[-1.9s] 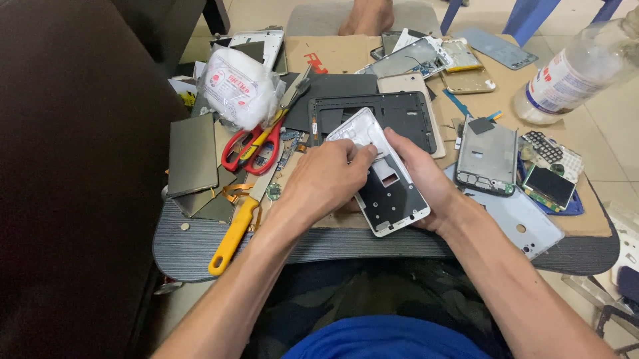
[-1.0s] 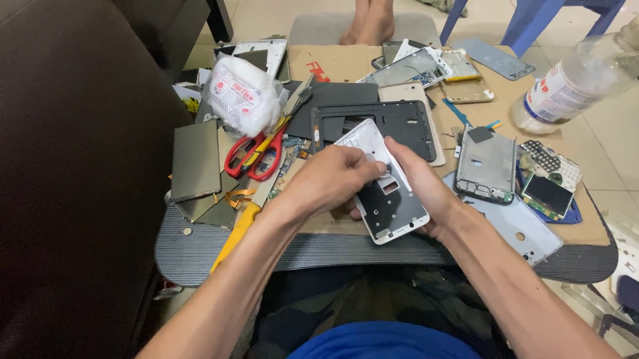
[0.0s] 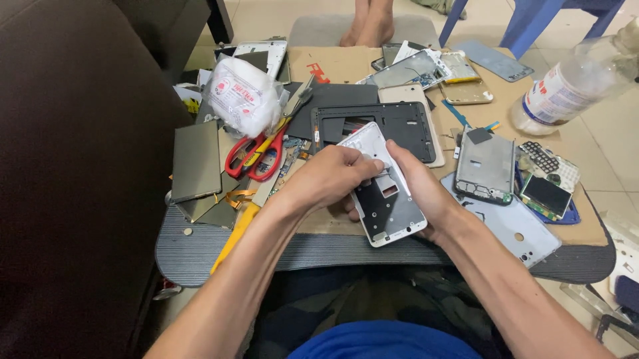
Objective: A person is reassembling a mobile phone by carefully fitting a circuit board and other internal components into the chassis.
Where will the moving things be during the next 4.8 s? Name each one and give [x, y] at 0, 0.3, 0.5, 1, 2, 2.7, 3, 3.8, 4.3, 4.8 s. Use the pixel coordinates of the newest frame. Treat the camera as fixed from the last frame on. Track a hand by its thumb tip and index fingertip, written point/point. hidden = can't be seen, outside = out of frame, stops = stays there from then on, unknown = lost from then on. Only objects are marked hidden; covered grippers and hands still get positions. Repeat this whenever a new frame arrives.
metal tweezers: [378, 174] [380, 181] [376, 172] [378, 172] [378, 173] [382, 174] [381, 174] [360, 172] stops
left hand: [374, 167]/[368, 190] [374, 174]/[367, 198] [370, 166]/[366, 190] [378, 168]/[369, 189] [378, 170]/[371, 191] [375, 167]/[371, 187] [378, 168]/[372, 188] [379, 177]/[377, 169] [379, 173]/[378, 165] [376, 171]/[375, 164]
right hand: [393, 141]/[361, 169] [396, 143]/[357, 169] [394, 142]/[354, 164] [396, 142]/[354, 166] [390, 143]/[354, 173] [402, 142]/[363, 166] [399, 140]/[360, 168] [409, 143]/[364, 163] [404, 140]/[367, 165] [398, 139]/[367, 167]

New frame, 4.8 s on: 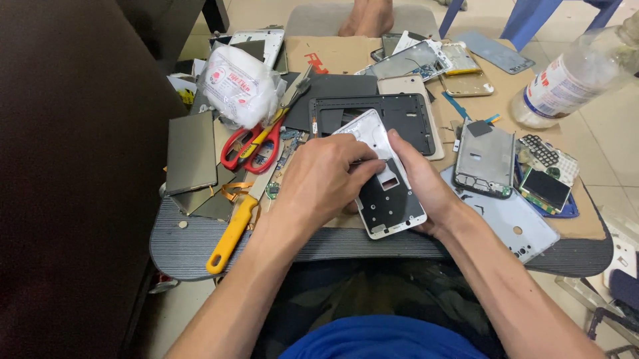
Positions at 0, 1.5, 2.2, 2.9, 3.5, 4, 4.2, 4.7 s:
white phone chassis: [380, 175] [378, 174] [378, 178] [406, 117] [407, 129] [382, 164] [387, 160] [381, 160]
metal tweezers: [357, 164] [356, 169] [352, 165] [342, 164] [326, 133] [327, 129] [342, 144] [340, 173]
black adhesive film: [388, 203] [388, 203] [388, 206] [377, 131] [373, 126] [366, 135] [379, 134] [380, 132]
left hand: [375, 163]/[374, 156] [372, 164]/[373, 159] [371, 165]/[372, 158] [367, 153]/[343, 157] [342, 137]/[342, 126] [325, 140]/[329, 126] [339, 157]/[344, 143] [349, 170]/[343, 177]
right hand: [398, 132]/[366, 160] [398, 132]/[365, 164] [394, 134]/[363, 165] [450, 109]/[405, 76] [455, 117]/[379, 98] [397, 146]/[356, 143] [413, 128]/[366, 125] [417, 131]/[365, 127]

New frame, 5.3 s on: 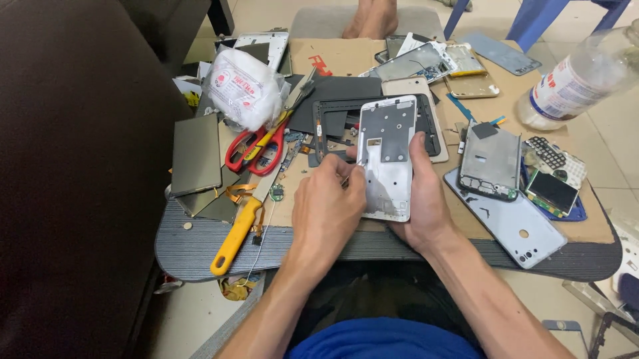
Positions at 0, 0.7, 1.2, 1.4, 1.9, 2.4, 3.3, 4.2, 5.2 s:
metal tweezers: [347, 177] [351, 175] [349, 177] [347, 176] [346, 174] hidden hidden [344, 170] [356, 155]
left hand: [358, 173]/[349, 183] [360, 173]/[351, 184] [360, 170]/[356, 178] [360, 173]/[355, 181] [356, 170]/[355, 177] [355, 165]/[353, 172] [348, 163]/[350, 172] [356, 169]/[358, 164] [349, 159]/[348, 169]
right hand: [422, 133]/[366, 126] [423, 141]/[374, 133] [427, 138]/[378, 133] [424, 144]/[375, 137] [423, 141]/[373, 137] [418, 144]/[376, 133] [417, 145]/[375, 136] [424, 139]/[370, 140] [422, 135]/[370, 138]

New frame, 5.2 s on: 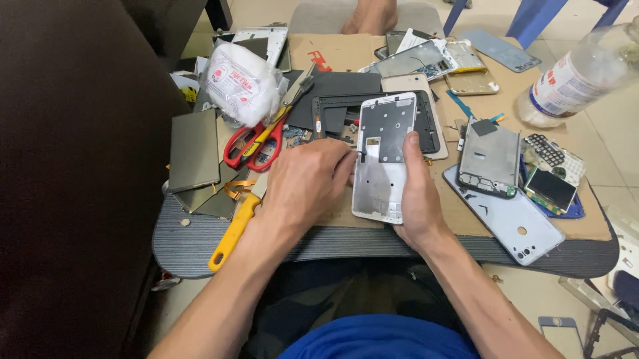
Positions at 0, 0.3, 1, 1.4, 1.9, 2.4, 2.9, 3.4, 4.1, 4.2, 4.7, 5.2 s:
white phone chassis: [384, 158] [384, 158] [382, 157] [382, 158] [383, 157] [383, 156] [385, 156] [377, 168] [373, 170] [372, 171] [387, 152] [371, 165]
metal tweezers: [354, 153] [346, 137] [339, 144] [336, 148] [354, 136] [345, 127] [337, 118] [341, 145] [339, 129] [340, 129] [330, 136] [347, 161]
black adhesive film: [387, 128] [387, 128] [386, 127] [385, 128] [386, 127] [385, 126] [388, 127] [371, 140] [365, 140] [364, 142] [383, 118] [372, 130]
left hand: [348, 156]/[346, 166] [336, 137]/[334, 146] [314, 127]/[317, 127] [346, 149]/[349, 140] [350, 142]/[350, 141] [354, 129]/[352, 137] [328, 125]/[335, 129] [340, 155]/[351, 142] [335, 141]/[342, 132] [334, 141]/[342, 133] [348, 129]/[352, 138] [364, 168]/[358, 157]
right hand: [421, 132]/[369, 135] [417, 132]/[364, 137] [417, 131]/[361, 138] [416, 133]/[365, 138] [416, 131]/[367, 134] [423, 130]/[376, 130] [418, 127]/[366, 135] [397, 127]/[351, 149] [389, 130]/[351, 158] [386, 132]/[349, 158] [421, 119]/[384, 137] [363, 148]/[377, 128]

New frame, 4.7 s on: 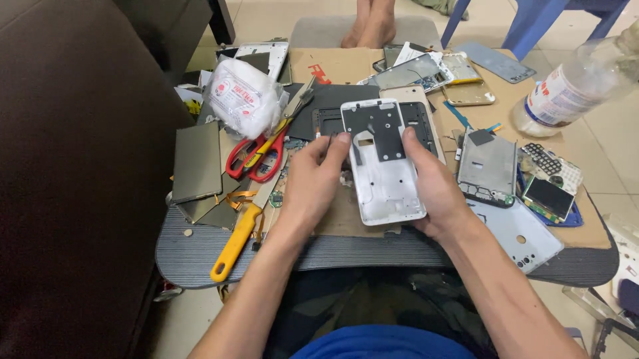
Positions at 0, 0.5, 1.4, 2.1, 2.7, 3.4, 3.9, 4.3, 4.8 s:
white phone chassis: [383, 163] [368, 175] [372, 173] [376, 165] [375, 164] [370, 167] [367, 171] [356, 166] [361, 172]
metal tweezers: [329, 148] [345, 172] [348, 168] [345, 161] [343, 160] [346, 160] [337, 155] [325, 154] [334, 154]
black adhesive film: [379, 130] [369, 141] [363, 134] [378, 130] [380, 135] [376, 135] [389, 148] [377, 157] [380, 155]
left hand: [345, 141]/[349, 149] [362, 178]/[356, 168] [360, 176]/[357, 168] [365, 168]/[364, 161] [362, 165]/[358, 157] [361, 167]/[360, 161] [352, 166]/[361, 158] [340, 160]/[347, 152] [345, 164]/[352, 158]
right hand: [415, 131]/[381, 147] [361, 159]/[374, 140] [375, 139]/[385, 157] [396, 139]/[401, 158] [408, 154]/[410, 175] [378, 156]/[392, 172] [396, 161]/[398, 187] [362, 168]/[393, 170] [381, 159]/[384, 165]

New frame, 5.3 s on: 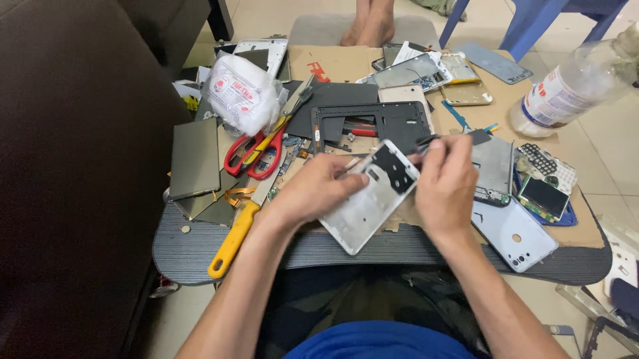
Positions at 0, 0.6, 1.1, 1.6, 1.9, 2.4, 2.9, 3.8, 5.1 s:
white phone chassis: [366, 196] [368, 184] [367, 185] [368, 195] [366, 197] [376, 181] [398, 203] [410, 205] [395, 208]
metal tweezers: [347, 167] [341, 160] [342, 160] [347, 168] [346, 167] [347, 156] [400, 158] [391, 140] [370, 146]
black adhesive film: [425, 144] [434, 132] [427, 127] stops
left hand: [358, 179]/[366, 185] [354, 169]/[361, 173] [355, 173]/[363, 177] [360, 183]/[373, 174] [356, 182]/[367, 181] [358, 165]/[361, 158] [392, 164]/[392, 154] [401, 142]/[396, 144] [382, 156]/[367, 153]
right hand: [438, 142]/[432, 148] [432, 144]/[447, 132] [391, 166]/[394, 171] [415, 154]/[419, 161] [415, 155]/[418, 163] [428, 152]/[414, 154] [448, 146]/[403, 157] [467, 139]/[413, 147] [446, 135]/[385, 140]

